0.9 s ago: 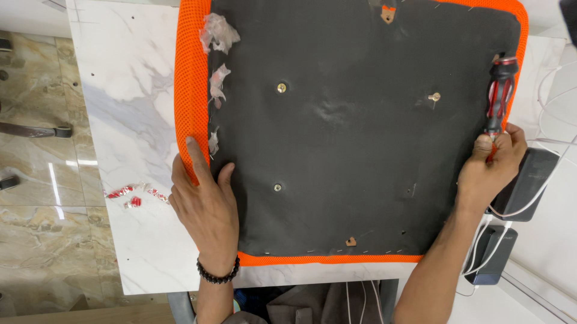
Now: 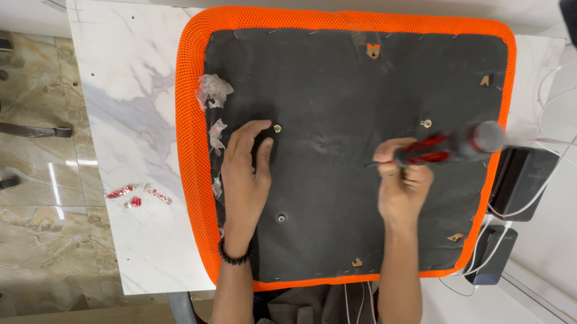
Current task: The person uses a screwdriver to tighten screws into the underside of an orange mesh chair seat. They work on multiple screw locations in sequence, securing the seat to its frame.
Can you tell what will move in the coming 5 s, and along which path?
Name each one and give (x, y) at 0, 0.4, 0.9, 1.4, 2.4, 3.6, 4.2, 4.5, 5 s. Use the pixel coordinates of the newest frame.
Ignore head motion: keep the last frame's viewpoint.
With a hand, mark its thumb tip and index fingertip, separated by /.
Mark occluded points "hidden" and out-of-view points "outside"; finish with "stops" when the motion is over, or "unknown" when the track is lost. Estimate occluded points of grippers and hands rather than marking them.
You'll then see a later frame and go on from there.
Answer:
orange mesh chair seat with black underside: (344, 150) (339, 142) (353, 140) stops
red and black screwdriver: (435, 150) (349, 136) (396, 126) (365, 119) (326, 132) (334, 108) (345, 96) (340, 130) (287, 146)
left hand: (269, 137)/(267, 119) (279, 142)/(280, 119) (298, 136)/(306, 113) (283, 119)/(291, 103) (283, 126)/(292, 102) (287, 119)/(292, 104) (286, 122)/(291, 110) (291, 117)/(290, 107) (289, 124)/(288, 109)
right hand: (382, 159)/(384, 160) (312, 150)/(314, 146) (346, 145)/(343, 143) (311, 111)/(316, 108) (301, 116)/(297, 115) (291, 116)/(295, 108) (292, 114)/(295, 105) (292, 117)/(299, 111) (286, 117)/(287, 111)

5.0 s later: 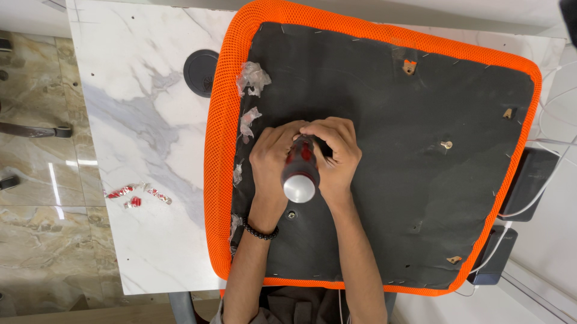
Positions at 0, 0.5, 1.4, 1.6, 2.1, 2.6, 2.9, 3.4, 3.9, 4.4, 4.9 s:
red and black screwdriver: (301, 162) (335, 162) (337, 146) (352, 150) (363, 141) (336, 144) (330, 142) (354, 136) (328, 131) (363, 149) (378, 139)
right hand: (301, 133)/(303, 128) (306, 134)/(310, 129) (309, 128)/(308, 127) (305, 133)/(309, 127) (312, 128)/(309, 124) (308, 131)/(318, 124) (302, 134)/(307, 129) (308, 131)/(310, 125) (308, 129)/(308, 121) (312, 130)/(314, 127) (312, 129)/(314, 126)

